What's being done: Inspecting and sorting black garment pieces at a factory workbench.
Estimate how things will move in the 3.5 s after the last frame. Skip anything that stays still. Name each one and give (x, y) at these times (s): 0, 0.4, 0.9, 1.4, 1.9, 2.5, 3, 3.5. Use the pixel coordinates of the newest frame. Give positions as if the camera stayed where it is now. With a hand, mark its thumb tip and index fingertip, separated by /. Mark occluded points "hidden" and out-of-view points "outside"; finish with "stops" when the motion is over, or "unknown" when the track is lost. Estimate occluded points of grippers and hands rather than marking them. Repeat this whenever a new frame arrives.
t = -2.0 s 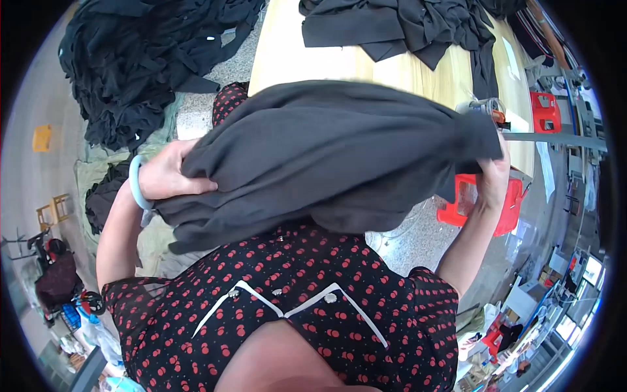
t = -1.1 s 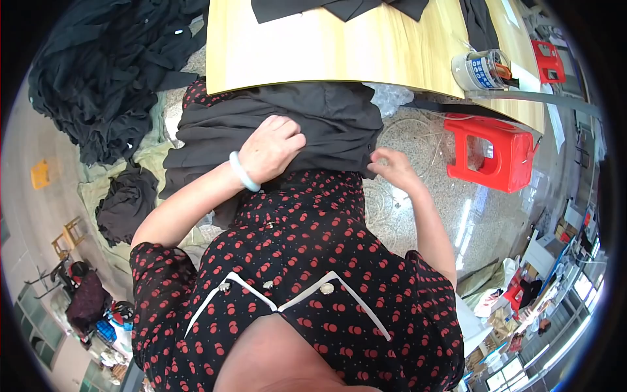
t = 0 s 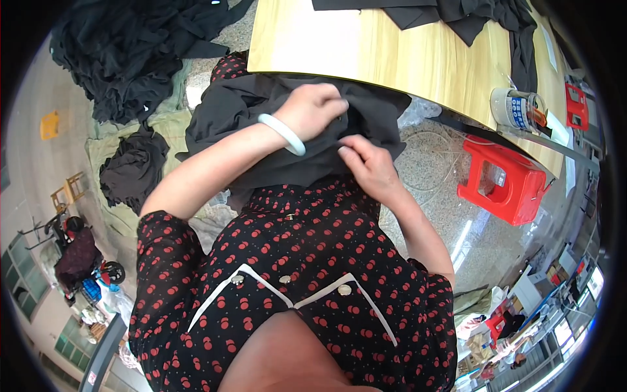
black buttoned garment: (294, 132) (292, 130) (292, 126) (282, 128) (280, 129) (297, 121) (294, 120) (288, 126)
left hand: (335, 111)/(327, 113) (321, 125)/(305, 134) (317, 136)/(302, 142) (318, 128)/(310, 132) (318, 136)/(305, 141) (314, 134)/(305, 137) (311, 136)/(303, 131) (292, 124)/(289, 120)
right hand: (342, 154)/(342, 144) (335, 161)/(333, 153) (334, 143)/(328, 137) (327, 136)/(325, 128) (324, 141)/(320, 134) (324, 136)/(320, 127) (324, 134)/(322, 130) (308, 125)/(307, 120)

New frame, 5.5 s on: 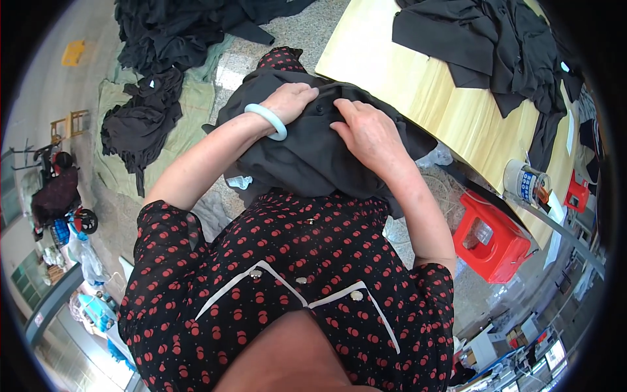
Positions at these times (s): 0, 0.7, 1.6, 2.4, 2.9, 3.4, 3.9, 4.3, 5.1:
left hand: (316, 90)/(314, 102) (312, 108)/(305, 109) (315, 121)/(307, 119) (309, 126)/(308, 122) (299, 131)/(298, 127) (348, 122)/(335, 105) (341, 108)/(338, 105) (354, 106)/(354, 104) (354, 120)/(346, 123)
right hand: (345, 126)/(346, 111) (326, 127)/(328, 125) (328, 127)/(327, 120) (326, 128)/(323, 121) (319, 139)/(321, 128) (350, 147)/(354, 139) (357, 130)/(355, 122) (361, 125)/(360, 119) (360, 130)/(362, 120)

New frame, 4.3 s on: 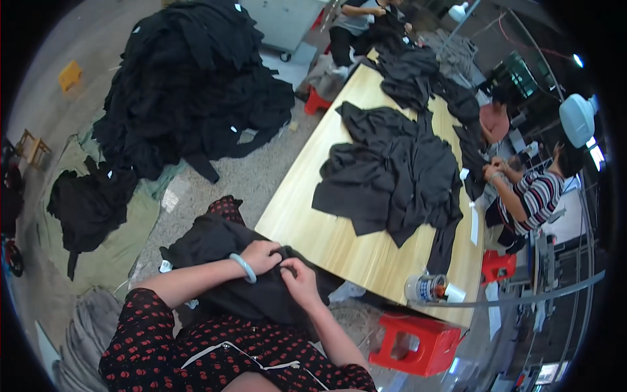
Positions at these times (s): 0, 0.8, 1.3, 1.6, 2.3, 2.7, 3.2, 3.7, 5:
black buttoned garment: (250, 274) (247, 276) (257, 280) (256, 282) (251, 282) (251, 280) (173, 231) hidden hidden
black buttoned garment: hidden hidden hidden hidden hidden hidden (197, 300) (197, 300) (241, 278)
left hand: (279, 256)/(278, 254) (278, 266)/(271, 268) (270, 275)/(261, 271) (268, 273)/(264, 268) (267, 272)/(262, 269) (260, 284)/(262, 275) (65, 181)/(63, 178) (94, 180)/(94, 172) (165, 268)/(166, 264)
right hand: (282, 270)/(282, 266) (282, 274)/(284, 267) (278, 278)/(279, 274) (279, 277)/(278, 275) (277, 278)/(275, 271) (266, 279)/(263, 272) (312, 260)/(311, 253) (324, 276)/(323, 275) (303, 308)/(309, 287)

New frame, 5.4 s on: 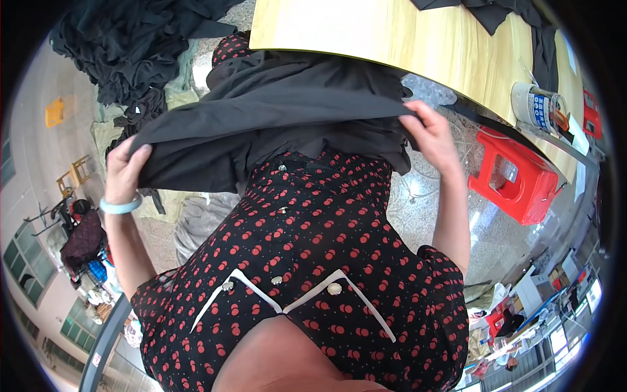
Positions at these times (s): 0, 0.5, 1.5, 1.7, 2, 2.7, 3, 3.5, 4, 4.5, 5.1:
black buttoned garment: (274, 122) (284, 114) (288, 115) (295, 121) (298, 117) (294, 115) (295, 115) (287, 108) (285, 112) (282, 110) (279, 112)
left hand: (144, 151)/(149, 139) (149, 111)/(159, 109) (274, 169)/(267, 161) (292, 116)/(284, 114) (295, 82)/(271, 81) (312, 115)/(293, 115) (318, 116)/(310, 113) (326, 114)/(319, 111) (330, 113)/(324, 111) (330, 120)/(323, 116) (319, 117)/(316, 112)
right hand: (403, 121)/(400, 114) (444, 81)/(443, 72) (388, 126)/(388, 118) (360, 124)/(361, 112) (332, 125)/(334, 118) (332, 135)/(329, 130) (334, 134)/(331, 130) (340, 127)/(335, 120) (334, 120)/(333, 113) (337, 116)/(333, 110) (330, 115)/(329, 109)

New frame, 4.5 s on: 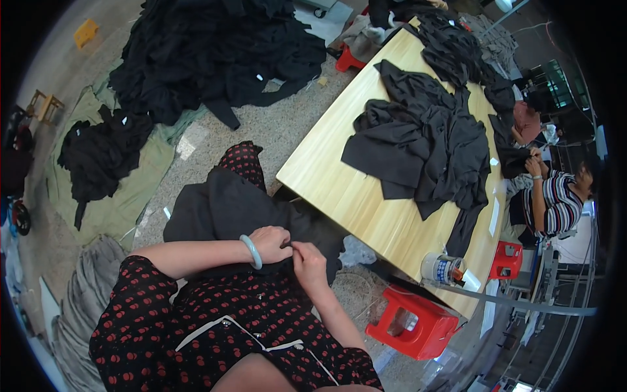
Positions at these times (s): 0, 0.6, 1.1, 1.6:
left hand: (287, 250)/(281, 245) (282, 245)/(281, 241) (279, 242)/(279, 238) (260, 242)/(264, 238)
right hand: (295, 250)/(294, 244) (291, 247)/(292, 243) (291, 247)/(291, 241) (273, 250)/(273, 245)

